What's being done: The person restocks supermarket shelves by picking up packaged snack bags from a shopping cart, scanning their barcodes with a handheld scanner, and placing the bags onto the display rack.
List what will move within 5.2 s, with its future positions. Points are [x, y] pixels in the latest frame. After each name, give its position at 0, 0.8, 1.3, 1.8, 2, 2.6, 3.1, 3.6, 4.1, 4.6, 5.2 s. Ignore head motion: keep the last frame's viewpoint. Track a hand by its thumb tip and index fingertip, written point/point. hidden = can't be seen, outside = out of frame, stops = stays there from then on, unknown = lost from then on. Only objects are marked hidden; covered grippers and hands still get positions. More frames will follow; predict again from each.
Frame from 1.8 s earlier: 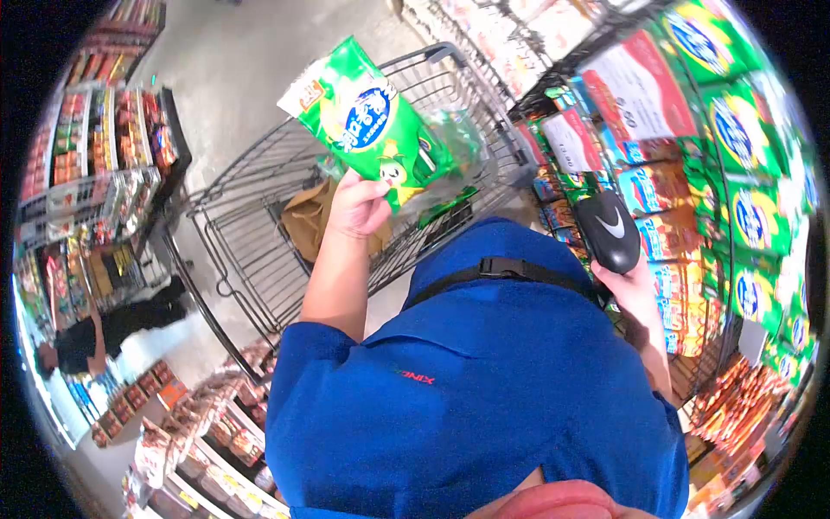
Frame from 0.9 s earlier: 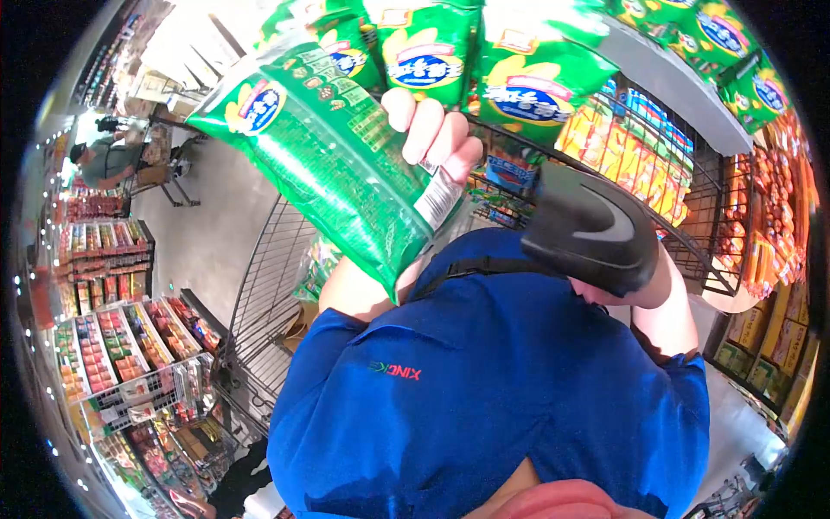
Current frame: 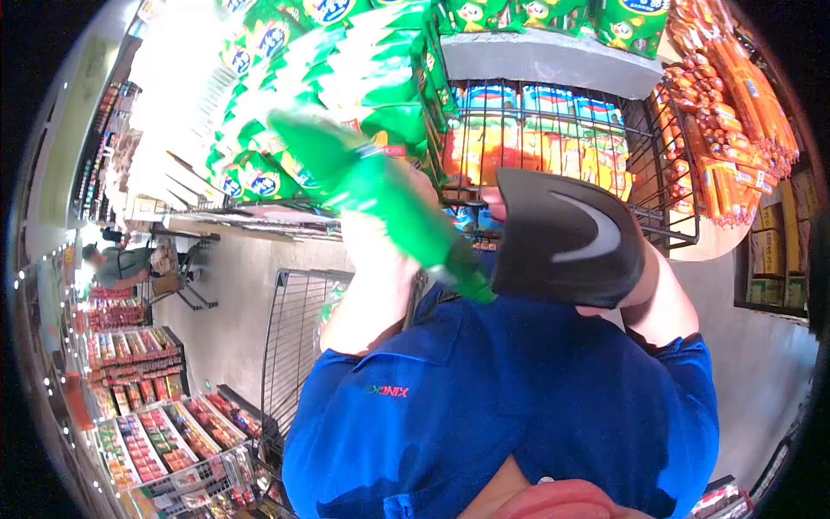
black handheld barcode scanner: [567, 240] [569, 255] [713, 199] [715, 183] [714, 184] [713, 184] [713, 183] [713, 182] [713, 186] [706, 183] [452, 271]
green corn sausage snack bag: [383, 201] [491, 165] [509, 40] [495, 47] [494, 46] [489, 47] stops
left hand: [352, 172]/[383, 177] [491, 98]/[496, 77] outside [486, 13]/[469, 14] [482, 11]/[470, 13] [481, 10]/[472, 12] [471, 11]/[479, 2] [452, 12]/[449, 3] outside [490, 261]/[493, 247] [363, 310]/[367, 310]
right hand: [570, 321]/[523, 201] [544, 297]/[509, 224] [699, 249]/[673, 154] [717, 220]/[675, 168] [717, 222]/[671, 170] [718, 221]/[666, 157] unknown

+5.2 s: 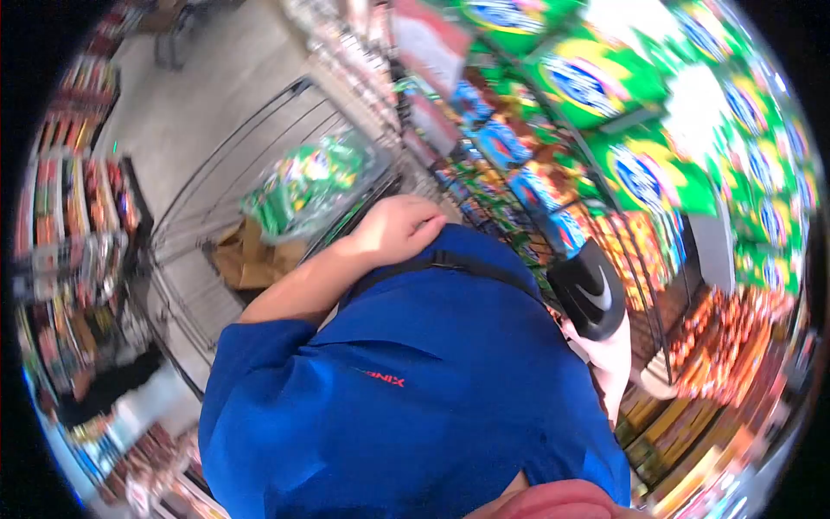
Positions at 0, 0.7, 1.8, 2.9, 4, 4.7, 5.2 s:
black handheld barcode scanner: [589, 291] [402, 190] [397, 193] [611, 315] [690, 334] [693, 338] [657, 361]
green corn sausage snack bag: hidden [271, 203] [262, 209] [599, 125] [701, 210] [697, 259] [693, 272]
left hand: [438, 223]/[436, 222] [293, 224]/[284, 220] [279, 224]/[274, 226] [574, 180]/[582, 116] [718, 184]/[737, 209] [698, 195]/[715, 202] [690, 309]/[709, 274]
right hand: [561, 329]/[580, 276] [391, 231]/[399, 200] [385, 227]/[395, 203] [589, 347]/[607, 294] [673, 379]/[677, 289] [671, 378]/[689, 302] [634, 385]/[663, 323]

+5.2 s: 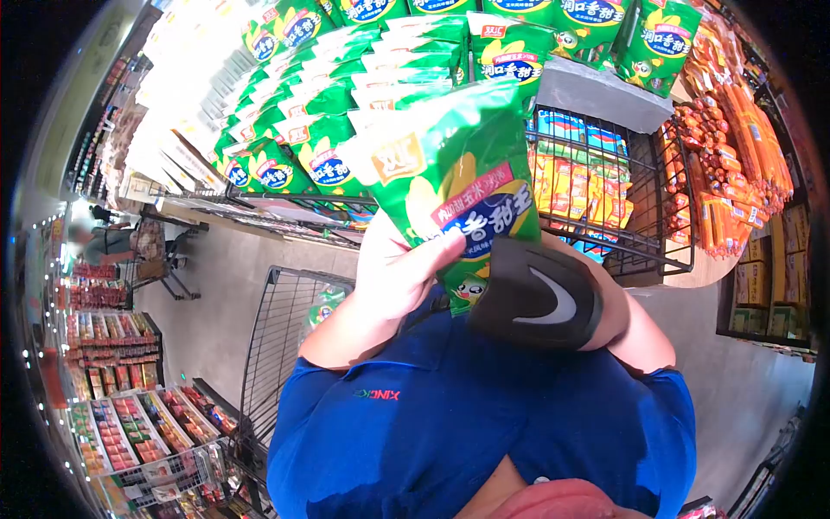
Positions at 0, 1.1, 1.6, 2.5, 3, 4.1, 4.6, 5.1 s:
black handheld barcode scanner: [536, 293] [690, 238] [712, 229] [711, 221] [710, 219] [419, 286] [328, 304] [335, 293]
green corn sausage snack bag: [460, 195] [539, 76] [513, 83] stops
left hand: [457, 235]/[452, 185] [561, 18]/[557, 7] [530, 47]/[523, 36] [503, 37]/[505, 23] [492, 25]/[494, 5] [337, 327]/[334, 332] [330, 380]/[331, 382] [313, 366]/[306, 368]
right hand: [524, 336]/[497, 259] [675, 268]/[686, 192] [704, 254]/[686, 189] [706, 250]/[681, 195] [706, 250]/[673, 203] [418, 319]/[420, 290] [330, 332]/[335, 309] [337, 320]/[343, 298]

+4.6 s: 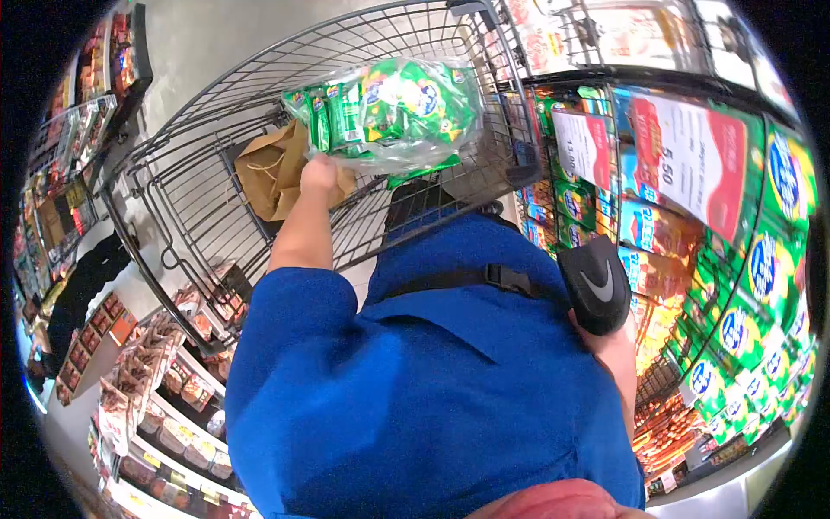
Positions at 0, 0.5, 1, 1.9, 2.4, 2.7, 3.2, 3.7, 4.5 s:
black handheld barcode scanner: [595, 283] [581, 236] [570, 228] [602, 303] [658, 440] [662, 460] [634, 480] [642, 469] [654, 466]
green corn sausage snack bag: hidden [316, 102] [315, 106] [500, 31] [699, 397] [698, 472] [681, 470] [687, 471] [709, 435]
left hand: [335, 159]/[329, 157] [321, 112]/[307, 104] [318, 118]/[312, 117] outside [763, 347]/[769, 361] [729, 449]/[722, 457] [714, 460]/[714, 449] [699, 489]/[706, 472] [721, 433]/[726, 427]
right hand: [567, 314]/[583, 281] [557, 269]/[574, 243] [546, 265]/[564, 241] [573, 360]/[594, 275] [636, 443]/[674, 418] [639, 466]/[671, 444] [623, 490]/[647, 467] [626, 478]/[655, 461] [646, 470]/[658, 453]

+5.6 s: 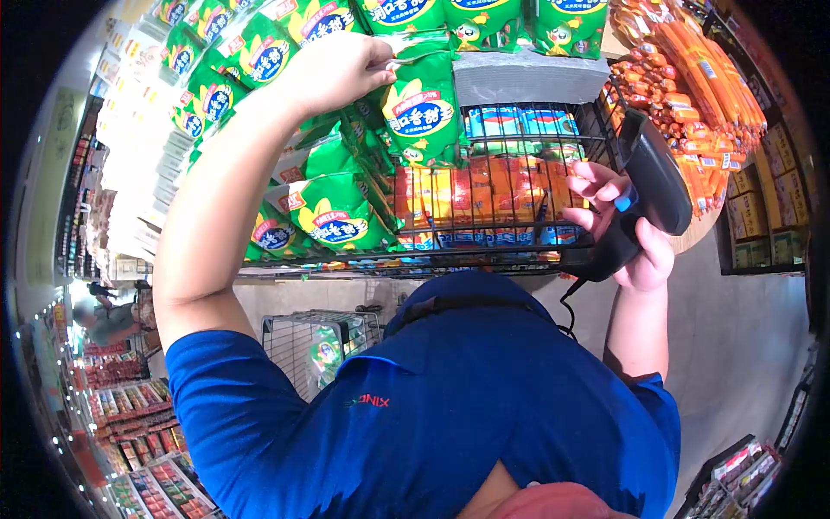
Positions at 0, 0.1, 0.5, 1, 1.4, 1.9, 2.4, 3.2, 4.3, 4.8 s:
black handheld barcode scanner: [650, 186] [647, 184] [645, 183] [648, 185] [649, 186] [633, 182] [631, 187] [495, 323] [309, 369] [315, 360]
green corn sausage snack bag: [419, 113] [420, 113] [422, 76] [416, 114] [415, 112] [389, 91] [422, 114] [413, 114] stops
left hand: [390, 77]/[374, 69] [390, 77]/[373, 69] [436, 131]/[420, 122] [455, 183]/[455, 172] [461, 176]/[449, 164] [440, 133]/[438, 121] [396, 72]/[402, 58] [330, 332]/[324, 329] [336, 386]/[332, 393] [344, 394]/[337, 399]
right hand: [649, 222]/[603, 187] [648, 221]/[601, 184] [646, 222]/[599, 186] [646, 233]/[601, 193] [646, 232]/[601, 192] [628, 226]/[588, 187] [624, 228]/[585, 194] [453, 333]/[462, 308] [312, 382]/[312, 371] [320, 378]/[319, 364]

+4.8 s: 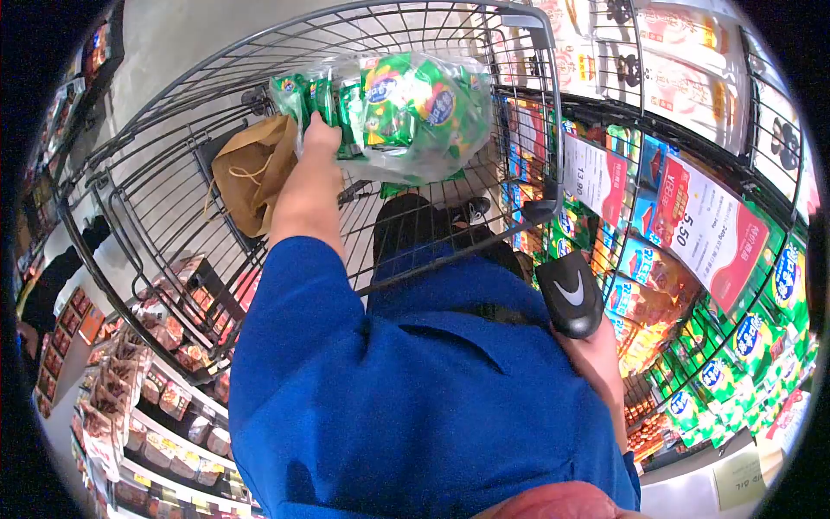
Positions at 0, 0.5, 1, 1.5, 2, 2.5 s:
black handheld barcode scanner: [571, 293] [575, 300] [650, 435] [636, 466] [643, 464] [636, 457]
green corn sausage snack bag: [322, 100] [362, 135] [730, 406] [699, 478] [686, 475] [685, 472]
left hand: [338, 129]/[313, 112] [346, 186]/[355, 129] [684, 454]/[726, 372] [707, 465]/[698, 470] [692, 464]/[682, 469] [681, 465]/[677, 465]
right hand: [557, 331]/[562, 297] [561, 340]/[575, 297] [618, 451]/[660, 424] [619, 471]/[654, 453] [623, 482]/[649, 455] [621, 468]/[641, 448]

